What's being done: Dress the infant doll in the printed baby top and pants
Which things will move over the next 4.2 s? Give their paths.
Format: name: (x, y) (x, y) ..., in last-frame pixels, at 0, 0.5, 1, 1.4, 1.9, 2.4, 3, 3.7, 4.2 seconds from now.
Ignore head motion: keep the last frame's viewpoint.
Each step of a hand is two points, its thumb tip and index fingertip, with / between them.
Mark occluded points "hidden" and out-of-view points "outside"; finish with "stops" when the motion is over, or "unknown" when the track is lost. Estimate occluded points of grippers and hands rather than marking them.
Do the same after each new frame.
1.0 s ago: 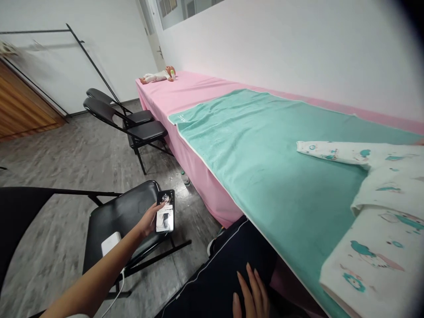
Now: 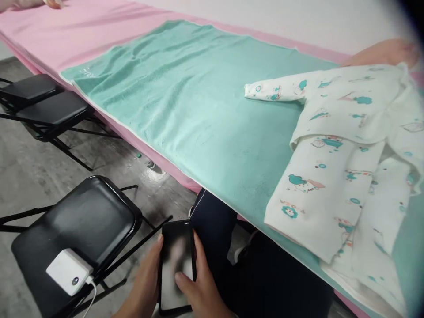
black smartphone: (178, 267) (179, 275) (179, 274) (180, 274) (180, 275) (182, 275) (180, 276) stops
right hand: (179, 274)/(193, 233) (188, 293)/(197, 242) (186, 279)/(195, 243) (188, 283)/(196, 243) (186, 288)/(196, 245) (192, 275)/(195, 246) (192, 274)/(197, 243) (202, 249)/(196, 263) (197, 265)/(194, 249)

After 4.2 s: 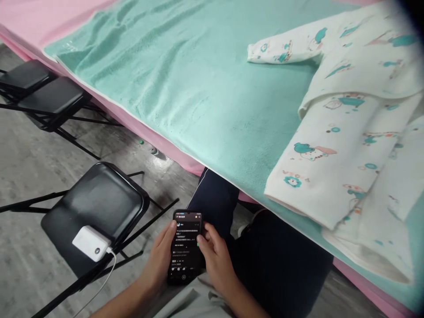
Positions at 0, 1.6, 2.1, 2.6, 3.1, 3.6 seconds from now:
left hand: (177, 223)/(185, 221) (180, 221)/(189, 209) (182, 218)/(189, 209) (183, 219)/(192, 211) (184, 226)/(201, 231) (182, 221)/(202, 232)
right hand: (200, 236)/(197, 224) (188, 269)/(211, 222) (192, 266)/(210, 221) (194, 252)/(212, 215) (197, 259)/(212, 218) (213, 236)/(214, 216)

